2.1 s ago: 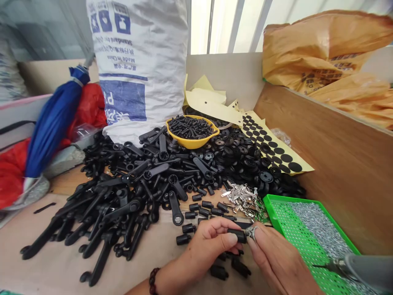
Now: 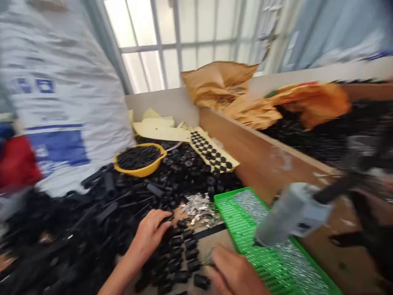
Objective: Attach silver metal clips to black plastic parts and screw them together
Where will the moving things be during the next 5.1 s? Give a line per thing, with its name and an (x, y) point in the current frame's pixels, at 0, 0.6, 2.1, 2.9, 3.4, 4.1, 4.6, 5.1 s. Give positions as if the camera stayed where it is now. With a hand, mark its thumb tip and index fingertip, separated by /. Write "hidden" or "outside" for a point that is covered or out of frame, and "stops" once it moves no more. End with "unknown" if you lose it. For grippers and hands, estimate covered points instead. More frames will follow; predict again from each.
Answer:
black plastic cylinder: hidden hidden hidden (140, 219) (158, 231) (158, 231) (164, 233) (176, 242)
silver metal clip: hidden hidden hidden hidden hidden hidden (175, 220) (177, 231)
left hand: (168, 220)/(172, 217) (173, 209)/(177, 212) (173, 217)/(174, 220) (142, 224)/(146, 213) (159, 234)/(161, 233) (158, 234)/(160, 231) (165, 237)/(171, 230) (175, 240)/(180, 241)
right hand: (208, 264)/(214, 278) (208, 273)/(221, 274) (191, 205)/(191, 211) (175, 214)/(176, 217) (184, 211)/(184, 211) (183, 208)/(183, 209) (179, 217)/(185, 225) (183, 242)/(184, 245)

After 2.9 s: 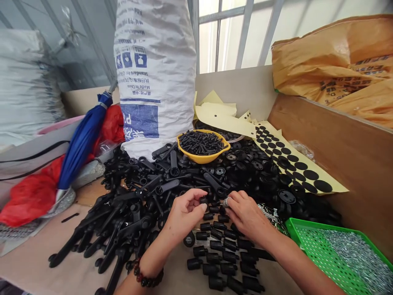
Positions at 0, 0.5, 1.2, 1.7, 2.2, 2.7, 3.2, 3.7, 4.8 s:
black plastic cylinder: (203, 201) (219, 220) (218, 220) (223, 225) (242, 242) (253, 250) (266, 260) (263, 256) (266, 264)
silver metal clip: hidden hidden hidden (236, 216) (243, 231) (257, 242) (274, 257) (275, 258) hidden
left hand: (207, 207)/(209, 197) (221, 224)/(221, 223) (220, 223)/(218, 220) (227, 230)/(229, 224) (248, 244)/(246, 244) (275, 276)/(268, 277) (268, 256)/(263, 253) (263, 249)/(260, 248) (270, 263)/(266, 260)
right hand: (230, 208)/(230, 211) (239, 208)/(239, 209) (238, 205)/(237, 206) (245, 217)/(247, 227) (253, 248)/(251, 251) (272, 275)/(258, 275) (283, 264)/(276, 251) (285, 270)/(274, 263) (276, 275)/(265, 283)

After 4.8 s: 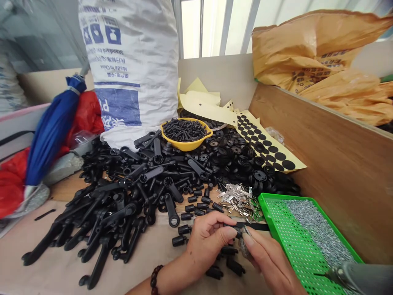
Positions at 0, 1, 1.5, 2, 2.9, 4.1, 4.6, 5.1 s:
black plastic cylinder: (236, 232) (239, 244) (239, 240) (237, 238) (242, 243) (240, 243) (238, 241) (244, 247)
left hand: (238, 230)/(236, 229) (242, 232)/(236, 241) (239, 240)/(241, 244) (239, 228)/(233, 236) (241, 247)/(249, 256) (245, 247)/(253, 245) (247, 244)/(244, 239) (250, 248)/(247, 245)
right hand: (243, 239)/(235, 248) (249, 249)/(248, 264) (246, 243)/(237, 261) (247, 244)/(245, 255) (248, 266)/(238, 254) (250, 243)/(242, 253) (252, 245)/(250, 254) (258, 251)/(257, 267)

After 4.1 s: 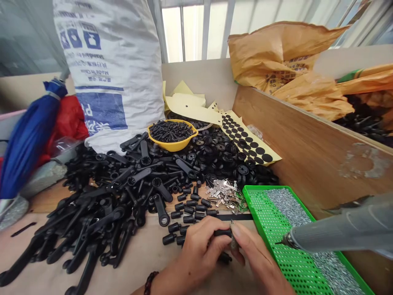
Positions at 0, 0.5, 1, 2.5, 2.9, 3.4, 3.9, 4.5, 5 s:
black plastic cylinder: (223, 234) (221, 231) (227, 236) (222, 238) (224, 242) (225, 245) (224, 246) (210, 225) hidden
left hand: (226, 235)/(234, 232) (228, 233)/(227, 229) (231, 236)/(230, 234) (226, 236)/(228, 238) (226, 236)/(224, 237) (226, 235)/(225, 242) (229, 244)/(223, 244) (210, 230)/(213, 225) (217, 233)/(219, 227)
right hand: (233, 232)/(227, 243) (233, 233)/(232, 242) (239, 238)/(239, 253) unknown

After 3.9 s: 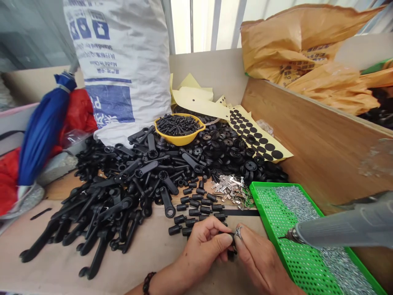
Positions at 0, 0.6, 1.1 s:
black plastic cylinder: (230, 238) (215, 218) hidden
left hand: (236, 236)/(228, 236) (215, 223)/(218, 218) (222, 226)/(224, 220)
right hand: (238, 239)/(236, 253) (249, 235)/(246, 246) (240, 234)/(231, 237)

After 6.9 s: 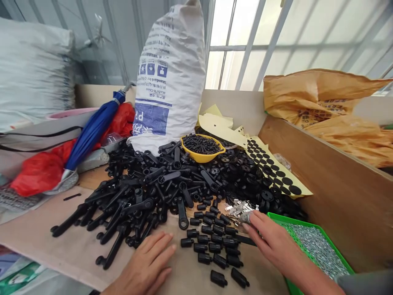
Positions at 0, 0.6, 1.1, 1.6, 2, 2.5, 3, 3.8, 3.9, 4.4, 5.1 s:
black plastic cylinder: hidden hidden hidden hidden (222, 199) (228, 207) (239, 211) (236, 225) (235, 225) (238, 232) (238, 231)
silver metal clip: hidden hidden hidden hidden (229, 199) (240, 201) (241, 210) (243, 224) (243, 225) (245, 228) (247, 232)
left hand: (165, 263)/(177, 246) (211, 202)/(211, 205) (216, 203)/(215, 206) (217, 200)/(216, 202) (219, 201)/(222, 199) (229, 211)/(235, 204) (242, 215)/(240, 210) (236, 221)/(240, 222) (236, 221)/(239, 222) (239, 232)/(246, 230) (240, 230)/(243, 230)
right hand: (248, 226)/(250, 238) (236, 203)/(235, 208) (233, 200)/(232, 203) (231, 197)/(229, 198) (234, 201)/(237, 209) (245, 204)/(239, 201) (249, 213)/(240, 205) (244, 229)/(239, 234) (244, 231)/(238, 235) (245, 233)/(233, 234) (248, 239)/(240, 241)

